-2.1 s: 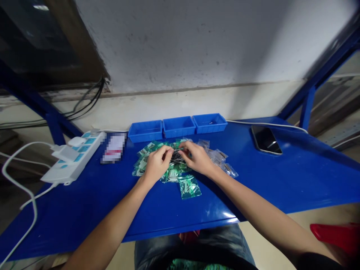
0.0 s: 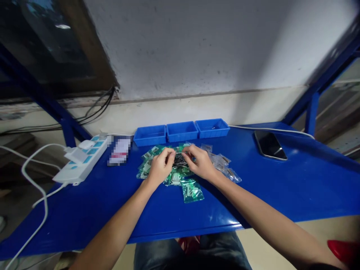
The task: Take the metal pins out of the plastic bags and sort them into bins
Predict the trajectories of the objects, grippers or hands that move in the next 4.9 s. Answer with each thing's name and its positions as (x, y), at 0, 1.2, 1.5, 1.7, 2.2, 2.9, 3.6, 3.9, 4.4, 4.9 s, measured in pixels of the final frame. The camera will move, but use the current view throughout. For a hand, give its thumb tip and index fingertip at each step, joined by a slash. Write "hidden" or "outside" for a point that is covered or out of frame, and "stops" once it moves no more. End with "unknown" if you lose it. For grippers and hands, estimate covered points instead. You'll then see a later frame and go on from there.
thin metal pin: (179, 153) (179, 153) (179, 154) (179, 154) (179, 155) (179, 156) (179, 156) (188, 147) (226, 122) hidden
left hand: (174, 154)/(174, 154) (174, 154)/(175, 155) (175, 155)/(177, 156) (174, 154)/(175, 158) (174, 153)/(175, 161) (175, 154)/(175, 164) (174, 154)/(174, 165) (178, 157)/(180, 162) (180, 165)/(181, 165) (179, 164)/(180, 165)
right hand: (184, 154)/(182, 154) (184, 155)/(182, 156) (184, 155)/(184, 153) (185, 155)/(183, 155) (184, 155)/(184, 157) (183, 158)/(182, 159) (184, 156)/(183, 157) (193, 146)/(194, 152) (234, 127)/(231, 124) (224, 123)/(223, 119)

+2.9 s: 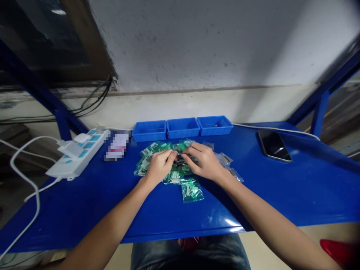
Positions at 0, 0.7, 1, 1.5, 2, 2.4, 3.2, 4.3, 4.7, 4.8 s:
thin metal pin: (180, 154) (180, 154) (190, 145) (232, 120) hidden hidden hidden hidden hidden hidden
left hand: (176, 152)/(175, 162) (174, 152)/(174, 164) (178, 156)/(180, 160) (181, 163)/(181, 164) (179, 162)/(180, 164) (180, 157)/(184, 156) (175, 153)/(177, 149) (177, 154)/(178, 158) stops
right hand: (184, 156)/(183, 157) (185, 154)/(184, 155) (196, 144)/(196, 151) (241, 126)/(238, 122) (229, 121)/(228, 116) (208, 143)/(204, 148) (181, 162)/(179, 158) (182, 159)/(183, 162) (182, 157)/(185, 160) (183, 157)/(184, 158)

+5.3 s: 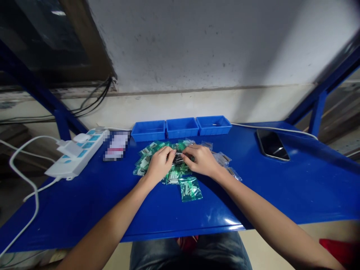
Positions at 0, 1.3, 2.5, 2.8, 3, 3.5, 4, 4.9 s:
left hand: (174, 151)/(172, 159) (176, 152)/(177, 153) (174, 151)/(174, 155) (174, 151)/(175, 152) (174, 151)/(174, 153) (174, 152)/(175, 154) stops

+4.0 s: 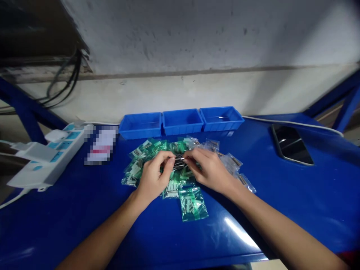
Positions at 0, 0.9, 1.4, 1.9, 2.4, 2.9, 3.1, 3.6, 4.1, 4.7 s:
left hand: (172, 161)/(174, 162) (174, 163)/(175, 163) (172, 161)/(172, 169) (175, 163)/(176, 162) (175, 163)/(174, 167) (174, 163)/(174, 168) (174, 162)/(172, 171) (173, 162)/(173, 162) (175, 165)/(177, 164) (172, 160)/(172, 167)

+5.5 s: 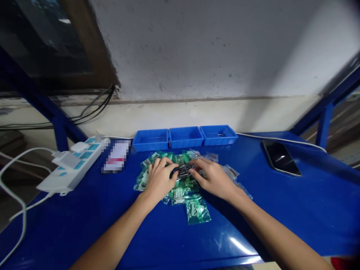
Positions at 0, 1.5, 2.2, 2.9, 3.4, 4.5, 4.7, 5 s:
left hand: (175, 171)/(178, 167) (182, 170)/(180, 180) (179, 168)/(179, 172) (180, 168)/(180, 171) (180, 168)/(180, 172) (178, 168)/(179, 176) (177, 168)/(178, 176) (179, 168)/(179, 173)
right hand: (192, 170)/(189, 164) (189, 173)/(187, 175) (192, 170)/(190, 166) (191, 171)/(190, 166) (199, 165)/(197, 168) (193, 171)/(189, 169) (193, 171)/(190, 170) (193, 169)/(193, 175)

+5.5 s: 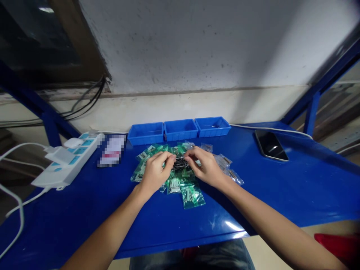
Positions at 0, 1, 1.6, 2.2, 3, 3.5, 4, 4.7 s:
thin metal pin: (180, 158) (226, 127) (273, 108) (212, 126) hidden hidden hidden hidden
left hand: (173, 157)/(173, 163) (176, 160)/(175, 164) (174, 169)/(173, 173) (174, 170)/(175, 172) (174, 159)/(176, 157) (176, 159)/(177, 159) (175, 158)/(176, 159) (173, 157)/(174, 156)
right hand: (187, 159)/(186, 159) (231, 135)/(231, 133) (278, 120)/(276, 118) (218, 142)/(213, 130) (183, 161)/(181, 162) (183, 157)/(183, 160) stops

